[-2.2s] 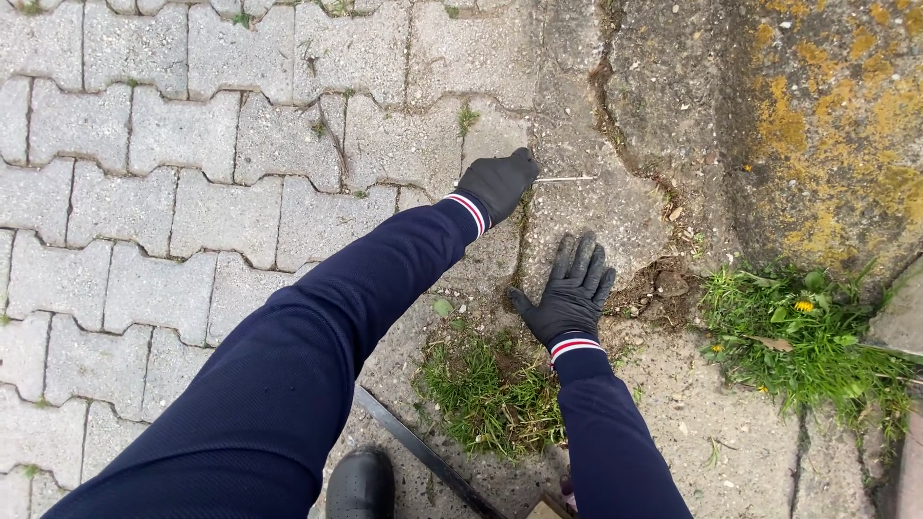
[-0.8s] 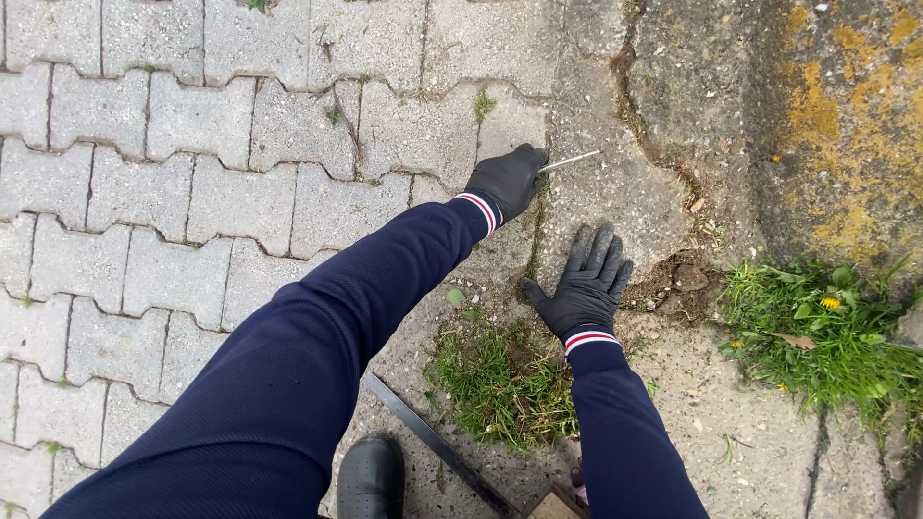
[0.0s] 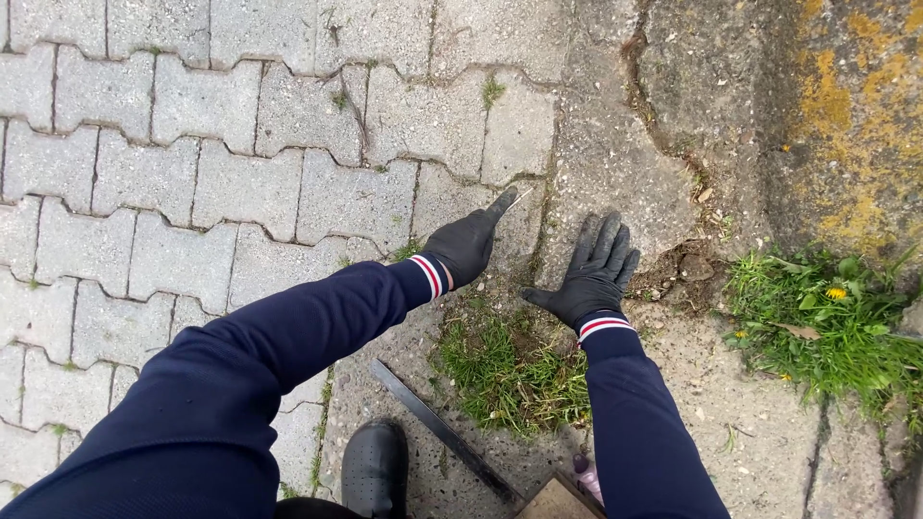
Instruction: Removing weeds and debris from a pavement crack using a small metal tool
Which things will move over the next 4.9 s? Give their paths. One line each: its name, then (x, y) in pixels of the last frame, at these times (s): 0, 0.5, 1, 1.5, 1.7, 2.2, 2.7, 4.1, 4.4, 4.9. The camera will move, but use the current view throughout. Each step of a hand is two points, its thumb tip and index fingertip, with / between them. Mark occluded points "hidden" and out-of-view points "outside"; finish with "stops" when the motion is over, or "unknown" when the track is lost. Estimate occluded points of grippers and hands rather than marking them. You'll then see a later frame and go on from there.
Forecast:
small screwdriver with clear handle: (498, 215) (532, 244) (523, 303) (518, 307) (531, 274) (422, 253) (346, 252) (330, 236) (337, 252) (340, 270)
left hand: (493, 236)/(504, 201) (524, 272)/(530, 252) (516, 346)/(517, 307) (514, 350)/(510, 319) (518, 314)/(523, 274) (397, 282)/(430, 238) (355, 258)/(356, 256) (358, 240)/(343, 243) (379, 255)/(363, 258) (369, 265)/(368, 272)
right hand: (525, 297)/(589, 219) (533, 301)/(588, 223) (594, 347)/(660, 306) (595, 354)/(670, 324) (610, 349)/(676, 329) (628, 305)/(646, 287) (501, 273)/(510, 251) (411, 273)/(411, 232) stops

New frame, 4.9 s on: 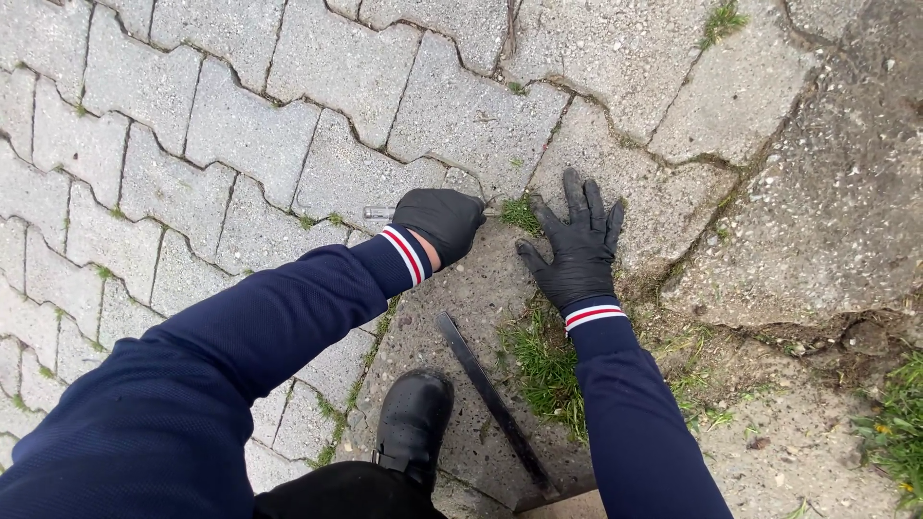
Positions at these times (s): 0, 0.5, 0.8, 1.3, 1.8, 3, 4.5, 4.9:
small screwdriver with clear handle: (436, 215) (455, 189) (450, 211) (421, 173) (453, 178) (418, 189) (458, 190) (460, 192)
left hand: (470, 218)/(465, 225) (494, 209)/(482, 210) (491, 220)/(480, 222) (463, 184)/(448, 191) (496, 193)/(470, 201) (463, 199)/(445, 202) (505, 213)/(477, 211) (505, 212)/(477, 218)
right hand: (521, 247)/(533, 200) (516, 235)/(532, 203) (516, 237)/(537, 213) (520, 242)/(533, 213) (522, 240)/(534, 215) (519, 221)/(531, 215) (526, 227)/(529, 222) (527, 231)/(528, 222)

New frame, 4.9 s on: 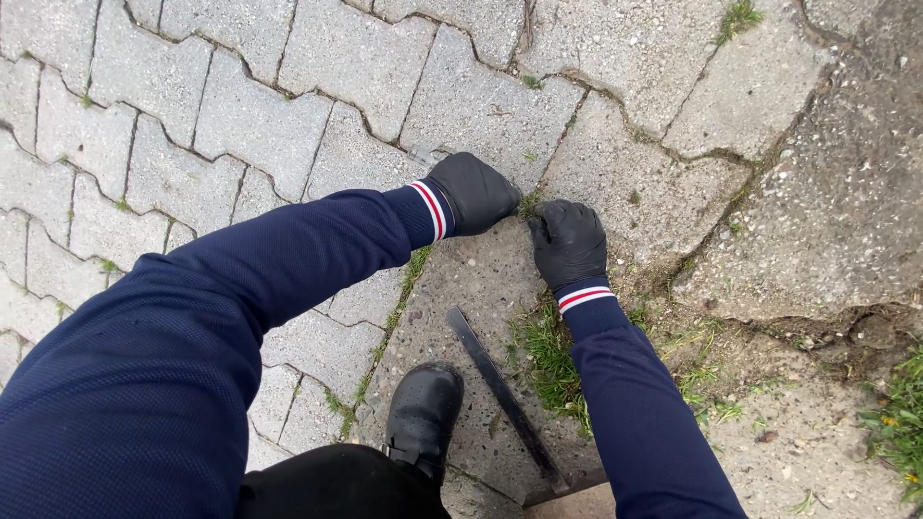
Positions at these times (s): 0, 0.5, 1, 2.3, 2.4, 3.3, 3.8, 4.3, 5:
small screwdriver with clear handle: (469, 183) (499, 226) (439, 177) (435, 176) (434, 178) (446, 189) (463, 184) (464, 187) (471, 224)
small grass tuft: (531, 206) (535, 211) (533, 209) (534, 204) (544, 251) hidden hidden hidden hidden
left hand: (514, 204)/(486, 209) (553, 251)/(522, 247) (484, 191)/(463, 196) (476, 184)/(459, 190) (476, 184)/(459, 190) (487, 201)/(466, 206) (490, 194)/(481, 203) (512, 212)/(484, 205) (512, 245)/(496, 242)
right hand: (535, 223)/(537, 214) (551, 240)/(554, 235) (524, 232)/(565, 225) (534, 222)/(549, 231) (531, 248)/(545, 254) (533, 208)/(542, 209) (540, 270)/(553, 271) (538, 219)/(545, 223) (555, 293)/(565, 296)

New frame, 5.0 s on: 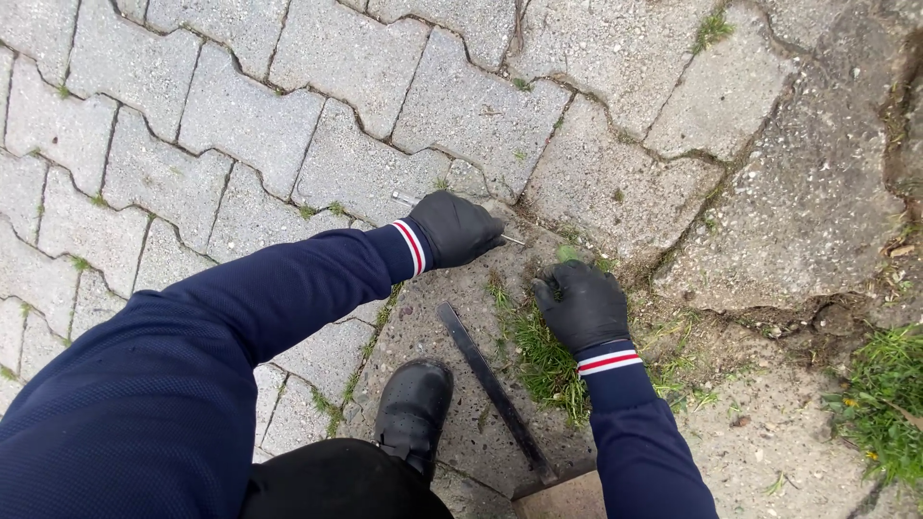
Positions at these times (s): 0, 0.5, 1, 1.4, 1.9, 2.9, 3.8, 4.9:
small screwdriver with clear handle: (459, 219) (496, 200) (537, 235) (583, 260) (800, 298) (832, 225) (830, 224) (824, 218)
handful of grass and weeds: hidden hidden hidden hidden outside outside (888, 445) (754, 401)
left hand: (499, 239)/(483, 236) (535, 212)/(513, 213) (577, 254)/(561, 253) (618, 283)/(608, 279) (822, 328)/(815, 310) (824, 263)/(848, 251) (824, 259)/(843, 245) (821, 250)/(841, 239)
right hand: (540, 287)/(550, 290) (568, 246)/(577, 245) (563, 320)/(575, 320) (635, 339)/(676, 316) (746, 376)/(787, 369) (888, 398)/outside (852, 410)/(828, 419) (909, 403)/outside

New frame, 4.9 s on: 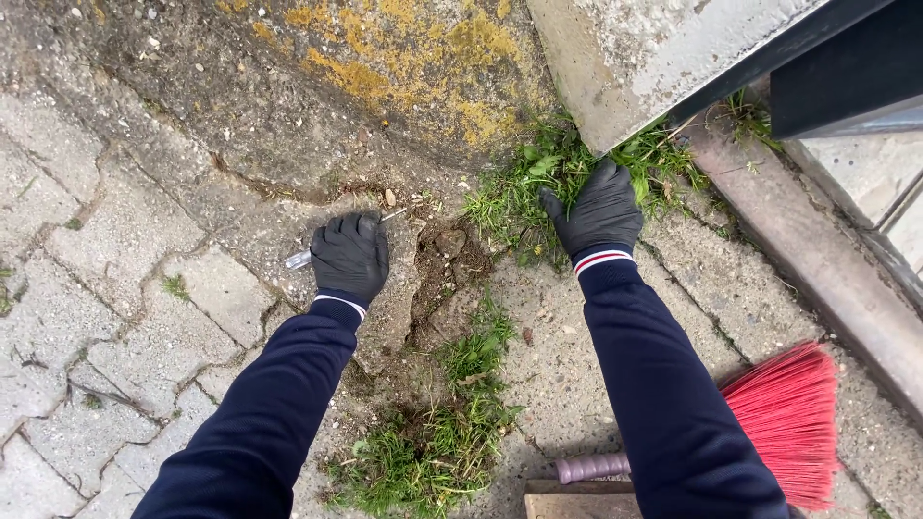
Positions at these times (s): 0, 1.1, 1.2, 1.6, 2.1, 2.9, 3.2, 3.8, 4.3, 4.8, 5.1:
dandelion stem: hidden (595, 177) (591, 179) (588, 180) (494, 325) (479, 337) (479, 337) (479, 337) hidden hidden hidden
bunch of leafy weeds: (545, 163) (545, 163) (545, 163) (545, 163) (545, 163) (535, 155) (537, 158) (543, 159) (509, 244) hidden hidden
right hand: (544, 200)/(612, 164) (594, 181)/(601, 187) (588, 186)/(594, 194) (581, 189)/(588, 198) (504, 343)/(511, 322) (502, 181)/(576, 146) (535, 189)/(559, 163) (541, 172)/(554, 170) (516, 259)/(526, 270) (492, 251)/(552, 199) (496, 196)/(538, 167)

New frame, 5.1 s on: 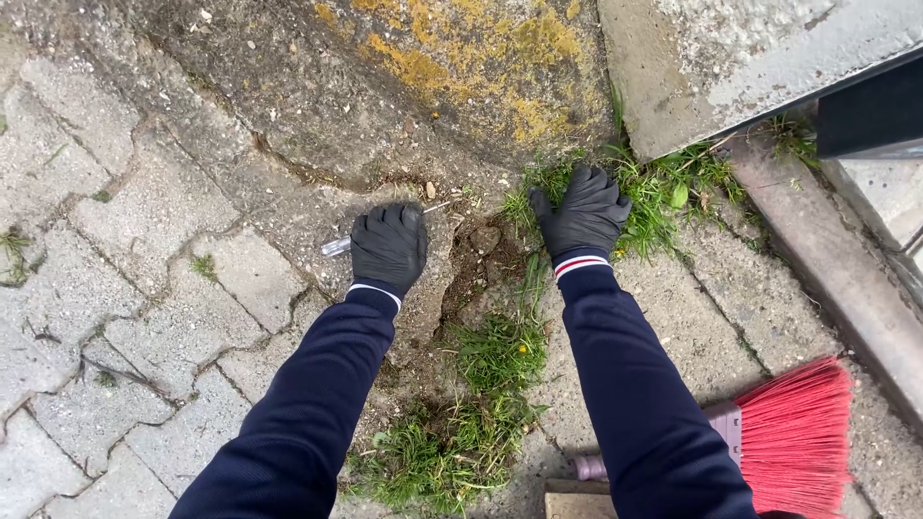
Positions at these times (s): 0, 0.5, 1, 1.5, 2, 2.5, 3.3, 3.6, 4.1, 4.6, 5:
small clump of grass with soil: (522, 206) (522, 206) (522, 206) (522, 206) (522, 204) (523, 203) (518, 207) (519, 204) (521, 208) (491, 320) hidden
right hand: (538, 196)/(582, 171) (551, 186)/(566, 199) (489, 365)/(505, 330) (522, 241)/(540, 200) (518, 217)/(542, 210) (526, 210)/(531, 207) (517, 224)/(533, 204) (521, 219)/(539, 193) (517, 214)/(533, 215) (491, 322)/(499, 316) (518, 241)/(512, 205)

